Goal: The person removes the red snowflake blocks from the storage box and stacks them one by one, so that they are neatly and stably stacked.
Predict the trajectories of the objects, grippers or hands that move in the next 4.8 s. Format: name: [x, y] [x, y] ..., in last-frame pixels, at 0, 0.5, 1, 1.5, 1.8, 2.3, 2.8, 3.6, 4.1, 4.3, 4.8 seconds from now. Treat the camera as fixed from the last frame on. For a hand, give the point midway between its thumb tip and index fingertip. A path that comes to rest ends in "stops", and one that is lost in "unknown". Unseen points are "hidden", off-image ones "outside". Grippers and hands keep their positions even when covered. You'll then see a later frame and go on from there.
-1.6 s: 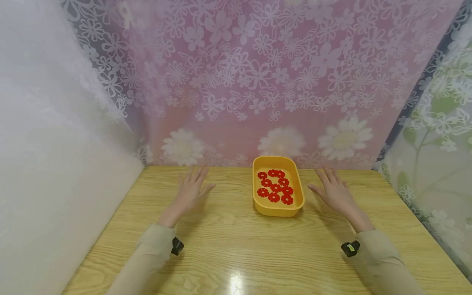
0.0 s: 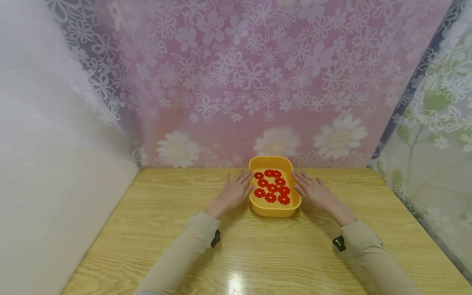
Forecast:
yellow plastic storage box: [274, 187] [275, 190] [275, 193] [276, 197] [276, 199] [276, 203] [277, 208] [279, 217] stops
left hand: [259, 179] [259, 182] [258, 186] [258, 190] [259, 192] unknown
right hand: [298, 181] [298, 183] [299, 186] [299, 190] [300, 192] [301, 197] [302, 201] [304, 209] [305, 212] [304, 207] [300, 205]

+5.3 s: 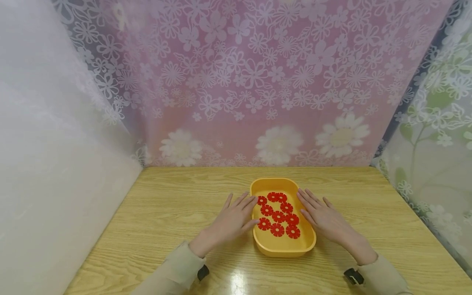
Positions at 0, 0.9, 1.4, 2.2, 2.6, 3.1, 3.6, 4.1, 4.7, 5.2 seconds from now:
red snowflake block: [277, 230] [277, 230] [279, 230] [278, 227] [281, 215] [274, 204] [250, 197] [225, 191] [211, 196] [207, 205]
left hand: [264, 208] [290, 213] [287, 228] [284, 229] [286, 217] [281, 206] [258, 198] [233, 192] [219, 196] [215, 205]

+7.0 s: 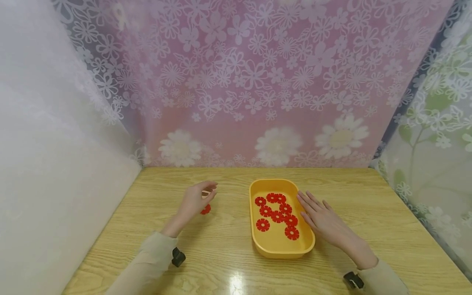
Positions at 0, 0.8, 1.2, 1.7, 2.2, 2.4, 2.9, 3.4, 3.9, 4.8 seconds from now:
red snowflake block: [277, 216] [277, 216] [277, 216] [277, 216] [278, 215] [278, 215] [278, 213] [275, 208] [263, 202] [230, 199]
left hand: [223, 188] [269, 190] [283, 198] [287, 210] [286, 216] [286, 217] [286, 215] [284, 210] [273, 204] [238, 199]

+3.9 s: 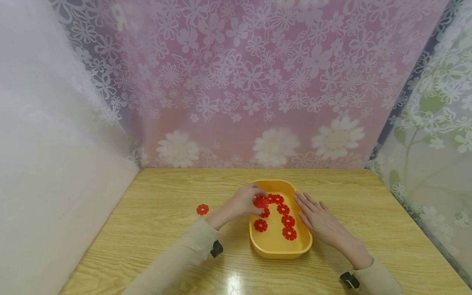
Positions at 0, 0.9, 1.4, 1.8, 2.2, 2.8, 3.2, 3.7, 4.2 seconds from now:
red snowflake block: [261, 202] [228, 199] [207, 200] [203, 203] [202, 206] stops
left hand: [270, 204] [236, 200] [216, 201] [211, 203] [210, 207] [211, 209] [211, 209] [212, 201] [224, 193]

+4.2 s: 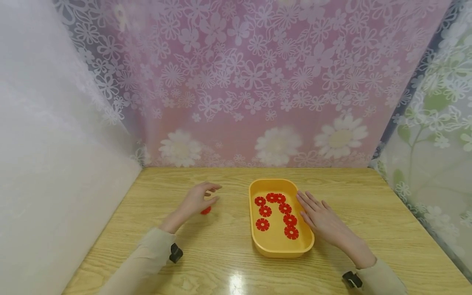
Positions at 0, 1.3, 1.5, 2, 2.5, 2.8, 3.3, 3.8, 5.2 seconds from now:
red snowflake block: [291, 233] [291, 233] [291, 233] [293, 233] [292, 235] [291, 236] [289, 234] [279, 215] [222, 193]
left hand: [226, 192] [291, 214] [296, 222] [299, 232] [297, 235] [295, 236] [294, 234] [286, 217] [231, 193]

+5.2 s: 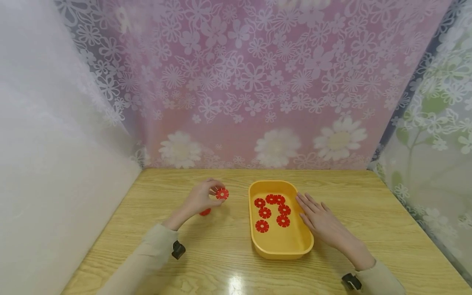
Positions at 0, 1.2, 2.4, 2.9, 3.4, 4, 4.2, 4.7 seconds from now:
red snowflake block: [222, 194] [204, 210] stops
left hand: [230, 195] [212, 210] [212, 209] [211, 197] [218, 189] [245, 183] [255, 183] [275, 195]

